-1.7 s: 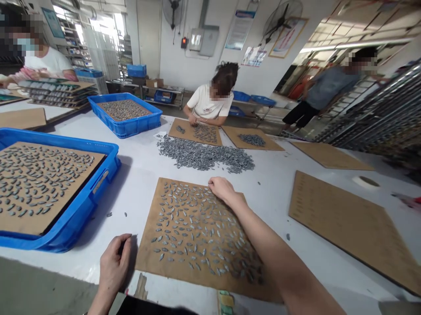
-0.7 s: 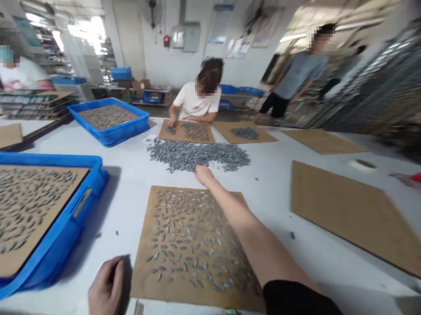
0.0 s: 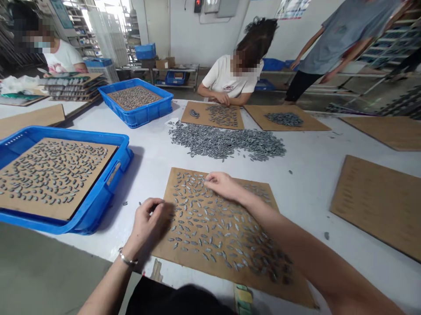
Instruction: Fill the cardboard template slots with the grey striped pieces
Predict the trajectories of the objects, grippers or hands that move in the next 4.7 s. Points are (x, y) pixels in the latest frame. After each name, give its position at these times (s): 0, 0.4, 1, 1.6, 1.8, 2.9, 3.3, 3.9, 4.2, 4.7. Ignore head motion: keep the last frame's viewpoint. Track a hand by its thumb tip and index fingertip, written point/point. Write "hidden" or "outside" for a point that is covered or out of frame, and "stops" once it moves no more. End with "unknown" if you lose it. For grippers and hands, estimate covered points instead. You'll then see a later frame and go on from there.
left hand: (164, 205)/(165, 206) (199, 209)/(193, 211) (171, 199)/(170, 205) (170, 200)/(170, 204) (170, 200)/(170, 205) (187, 203)/(190, 206) (192, 199)/(193, 202) (191, 196)/(192, 200) (172, 183)/(176, 185) (162, 184)/(165, 186)
right hand: (207, 183)/(205, 184) (197, 212)/(196, 213) (204, 210)/(204, 214) (204, 210)/(204, 213) (205, 210)/(204, 211) (222, 199)/(220, 203) (257, 227)/(253, 230) (234, 208)/(230, 211) (210, 198)/(209, 200) (208, 194)/(207, 197)

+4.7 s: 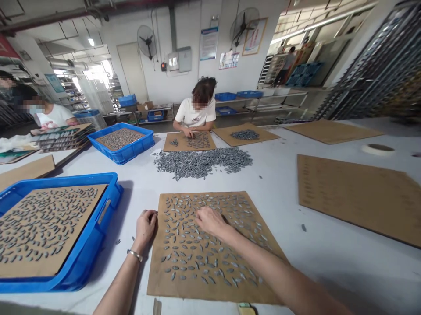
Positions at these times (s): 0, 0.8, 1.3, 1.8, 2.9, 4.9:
left hand: (155, 214)/(158, 216) (155, 213)/(158, 215) (155, 213)/(158, 215) (155, 214)/(158, 216) (151, 231)/(154, 232) (145, 240)/(149, 240)
right hand: (199, 215)/(200, 218) (204, 200)/(202, 203) (203, 217)/(202, 219) (196, 181)/(197, 178) (175, 262)/(173, 265) (204, 182)/(205, 180)

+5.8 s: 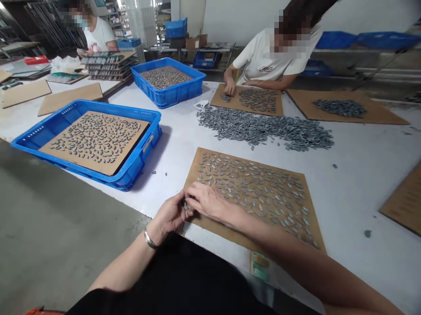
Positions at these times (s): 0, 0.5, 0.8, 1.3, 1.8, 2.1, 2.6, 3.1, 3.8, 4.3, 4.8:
left hand: (189, 190)/(191, 197) (172, 195)/(171, 200) (171, 196)/(175, 201) (182, 207)/(183, 208) (188, 212)/(192, 214) (186, 213)/(194, 215) (179, 199)/(179, 197) (189, 189)/(190, 190) (186, 191)/(190, 192) (188, 192)/(190, 195) (176, 183)/(179, 184)
right hand: (190, 197)/(189, 201) (194, 199)/(194, 202) (198, 201)/(198, 204) (197, 204)/(198, 209) (225, 213)/(222, 218) (227, 220)/(224, 225) (237, 228)/(233, 232) (252, 233)/(247, 237) (252, 233)/(246, 235) (250, 233)/(245, 235) (273, 235)/(267, 236)

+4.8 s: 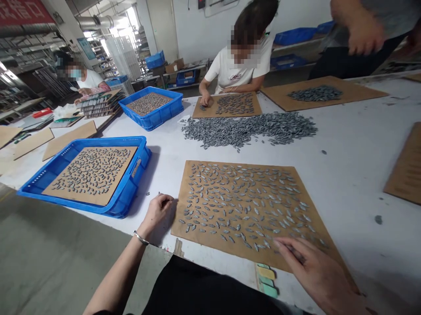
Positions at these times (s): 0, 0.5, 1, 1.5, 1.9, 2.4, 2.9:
left hand: (171, 202)/(174, 202) (183, 210)/(186, 212) (182, 206)/(183, 210) (186, 200)/(184, 204) (185, 203)/(187, 205) (180, 208)/(184, 208) (185, 208)/(186, 209)
right hand: (276, 242)/(273, 244) (292, 246)/(291, 248) (291, 244)/(286, 248) (298, 244)/(287, 248) (288, 249)/(287, 251) (303, 253)/(303, 254) unknown

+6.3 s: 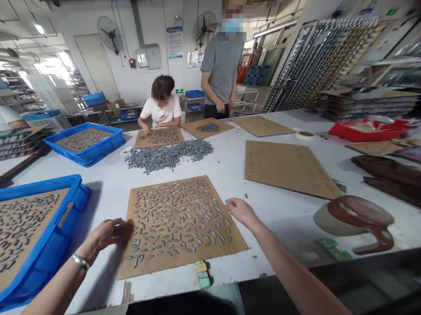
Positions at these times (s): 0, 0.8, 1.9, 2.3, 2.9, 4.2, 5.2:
cardboard sheet covered with grey pieces: (177, 220) (177, 220) (179, 193) (151, 187) (15, 232) outside (7, 249)
left hand: (126, 219)/(123, 224) (128, 223)/(125, 227) (124, 204)/(123, 211) (79, 215)/(79, 226) outside outside outside

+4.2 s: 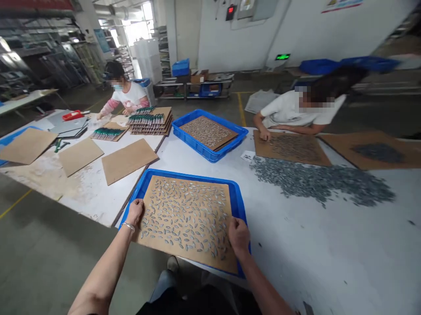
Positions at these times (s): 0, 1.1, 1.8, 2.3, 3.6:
cardboard sheet covered with grey pieces: (187, 219) (184, 210) (186, 210) stops
left hand: (145, 198)/(144, 203) (149, 195)/(149, 197) (150, 197)/(148, 194) (139, 212)/(140, 207) (140, 229)/(143, 229)
right hand: (232, 215)/(229, 219) (225, 214)/(223, 215) (221, 217)/(222, 216) (191, 237)/(189, 237) (180, 235)/(181, 238)

